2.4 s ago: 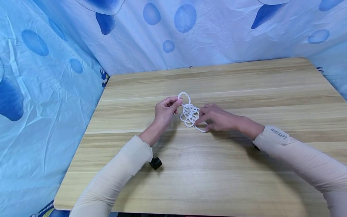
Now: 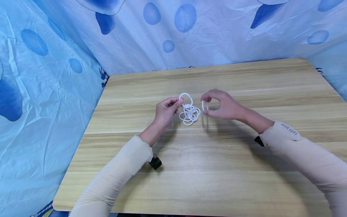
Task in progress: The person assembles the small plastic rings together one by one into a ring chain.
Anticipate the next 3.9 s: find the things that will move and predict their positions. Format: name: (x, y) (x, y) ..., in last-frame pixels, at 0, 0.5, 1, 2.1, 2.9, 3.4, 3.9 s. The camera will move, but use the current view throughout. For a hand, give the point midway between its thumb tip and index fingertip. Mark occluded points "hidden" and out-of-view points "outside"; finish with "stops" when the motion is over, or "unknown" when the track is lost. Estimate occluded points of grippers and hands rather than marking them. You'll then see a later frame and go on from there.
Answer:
white plastic ring: (186, 99) (187, 100) (188, 101) (192, 102) (190, 104) (181, 107) (175, 113)
white plastic ring: (205, 107) (200, 95) (195, 94) (194, 97) (190, 98) (180, 96) (172, 104)
left hand: (180, 100) (181, 100) (182, 101) (179, 100) (185, 102) (174, 99) (166, 106)
right hand: (200, 107) (197, 94) (193, 91) (191, 93) (189, 96) (208, 92) (217, 91)

